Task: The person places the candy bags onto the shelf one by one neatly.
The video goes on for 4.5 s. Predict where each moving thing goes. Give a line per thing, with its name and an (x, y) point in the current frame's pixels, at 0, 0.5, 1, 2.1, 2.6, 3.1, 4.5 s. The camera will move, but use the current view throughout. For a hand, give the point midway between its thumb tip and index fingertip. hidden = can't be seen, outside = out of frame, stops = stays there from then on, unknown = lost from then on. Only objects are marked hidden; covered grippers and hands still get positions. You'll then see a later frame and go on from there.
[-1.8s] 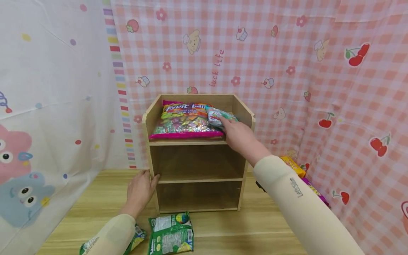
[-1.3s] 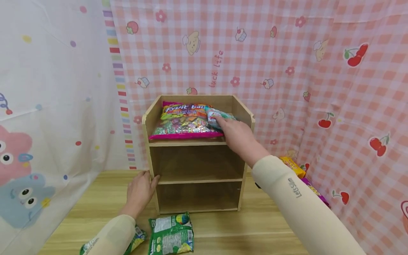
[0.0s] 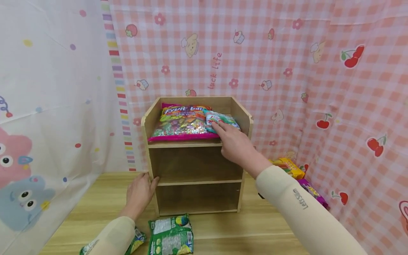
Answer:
right hand: (217, 132) (216, 136) (225, 128) (229, 139) (229, 138) (226, 126) (268, 141)

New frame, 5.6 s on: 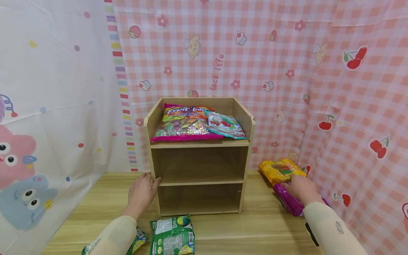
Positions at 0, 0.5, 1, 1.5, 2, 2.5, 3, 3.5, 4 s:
purple grape candy bag: (297, 198) (302, 195) (302, 196) (297, 197) (292, 198) (292, 199) stops
right hand: (282, 183) (279, 192) (283, 196) unknown

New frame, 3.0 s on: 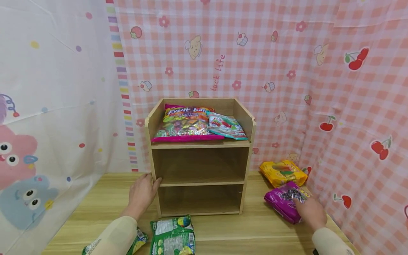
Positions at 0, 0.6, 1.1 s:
right hand: (296, 197) (297, 204) (297, 206)

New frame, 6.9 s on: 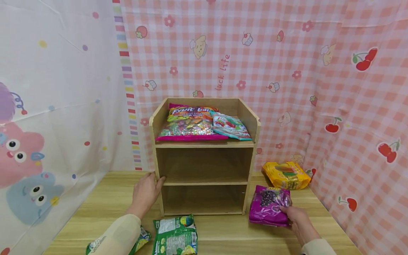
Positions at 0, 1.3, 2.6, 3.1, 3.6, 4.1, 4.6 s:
purple grape candy bag: (270, 206) (278, 185) (285, 166) (277, 165) (248, 172) (232, 180) (229, 183)
right hand: (276, 205) (284, 185) (288, 173) (282, 173) (258, 175) (243, 180) (239, 181)

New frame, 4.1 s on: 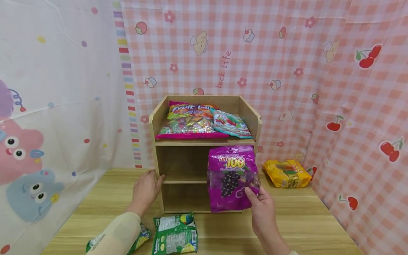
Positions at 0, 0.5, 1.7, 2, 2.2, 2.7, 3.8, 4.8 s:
purple grape candy bag: (233, 178) (230, 182) (228, 174) (227, 175) (227, 174) (227, 170) (227, 169) (227, 166)
right hand: (244, 179) (240, 180) (242, 173) (236, 183) (233, 180) (239, 176) (218, 177) (218, 175)

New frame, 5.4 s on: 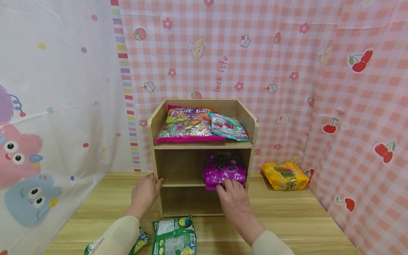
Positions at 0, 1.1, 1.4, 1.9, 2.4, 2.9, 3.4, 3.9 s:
right hand: (219, 184) (220, 186) (216, 186) (215, 184) (213, 181) (211, 186) (211, 183) (210, 182)

